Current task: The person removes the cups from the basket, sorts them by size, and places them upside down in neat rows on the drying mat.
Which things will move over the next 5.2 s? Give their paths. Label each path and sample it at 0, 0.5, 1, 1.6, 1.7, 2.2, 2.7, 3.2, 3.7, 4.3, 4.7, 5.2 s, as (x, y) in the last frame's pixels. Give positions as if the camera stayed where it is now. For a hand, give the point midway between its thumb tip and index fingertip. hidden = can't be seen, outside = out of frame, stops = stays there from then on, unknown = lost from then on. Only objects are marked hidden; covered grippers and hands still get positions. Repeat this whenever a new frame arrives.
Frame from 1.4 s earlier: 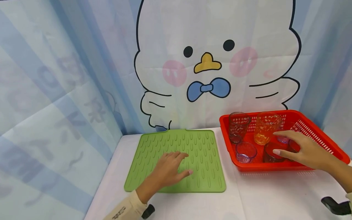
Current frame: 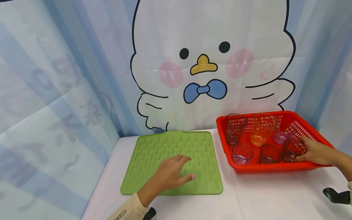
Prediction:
small smoky gray glass cup: (294, 150) (293, 150) (292, 150) (294, 141) (293, 139) (278, 141) (252, 159) (237, 169) (233, 172) (230, 172) (228, 172) (221, 172)
left hand: (194, 166) (197, 165) (203, 164) (215, 159) (217, 159) (226, 155) (231, 158) (234, 168) (232, 173) (228, 170) (226, 169) (222, 169)

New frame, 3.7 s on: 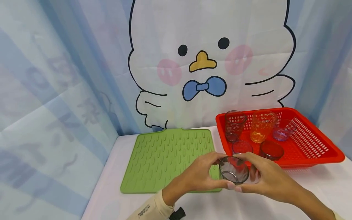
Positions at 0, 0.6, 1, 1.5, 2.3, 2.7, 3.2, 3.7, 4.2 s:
small smoky gray glass cup: (233, 170) (230, 170) (228, 170) (221, 170) (221, 173) (220, 178) (221, 181) (221, 181) (217, 178)
left hand: (232, 171) (228, 169) (225, 168) (222, 167) (215, 174) (216, 180) (193, 183) (159, 176) (141, 179)
right hand: (234, 170) (223, 178) (220, 176) (224, 176) (229, 170) (226, 173) (226, 175) (224, 175) (219, 172)

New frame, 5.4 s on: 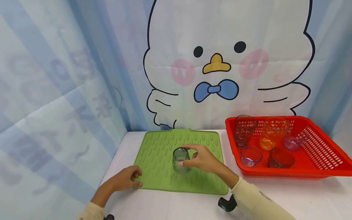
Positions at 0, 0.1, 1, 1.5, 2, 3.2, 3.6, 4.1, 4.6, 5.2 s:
small smoky gray glass cup: (181, 160) (179, 159) (159, 149) (157, 151) stops
right hand: (181, 155) (178, 154) (160, 145) (159, 146) (158, 146) (167, 151) (177, 159) (201, 165) (230, 165) (263, 153)

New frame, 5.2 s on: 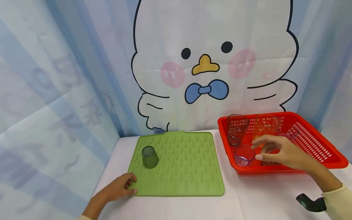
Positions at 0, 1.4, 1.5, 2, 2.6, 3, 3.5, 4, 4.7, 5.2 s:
small smoky gray glass cup: (273, 156) (273, 156) (273, 156) (274, 155) (274, 154) (276, 148) (274, 143) (256, 154) (231, 174) (218, 183)
left hand: (139, 186) (139, 186) (139, 186) (139, 186) (139, 185) (139, 186) (146, 179) (163, 174) (189, 175) (202, 181)
right hand: (254, 152) (271, 153) (272, 154) (273, 156) (272, 153) (275, 147) (274, 142) (254, 153) (230, 172) (217, 182)

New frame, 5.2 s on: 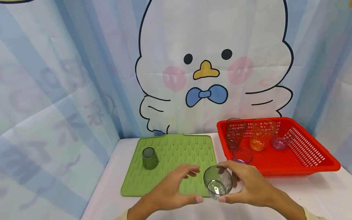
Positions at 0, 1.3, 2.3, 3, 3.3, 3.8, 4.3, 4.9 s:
small smoky gray glass cup: (218, 182) (212, 193) (209, 185) (205, 184) (208, 183) (206, 185) (208, 182) (208, 179)
left hand: (202, 180) (210, 192) (208, 182) (203, 181) (201, 185) (201, 188) (182, 188) (149, 180)
right hand: (217, 182) (212, 194) (207, 195) (211, 186) (213, 182) (212, 180) (214, 176) (214, 173)

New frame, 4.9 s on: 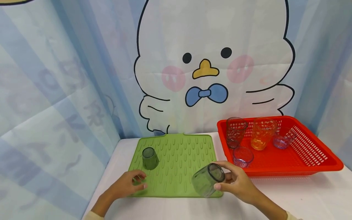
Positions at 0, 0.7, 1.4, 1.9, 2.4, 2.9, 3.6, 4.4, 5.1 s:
small smoky gray glass cup: (208, 180) (203, 174) (180, 161) (174, 156) (170, 155) stops
left hand: (149, 180) (143, 183) stops
right hand: (213, 174) (205, 168) (180, 155) (174, 150) (170, 150) (170, 151) (173, 149) (217, 151) (244, 151)

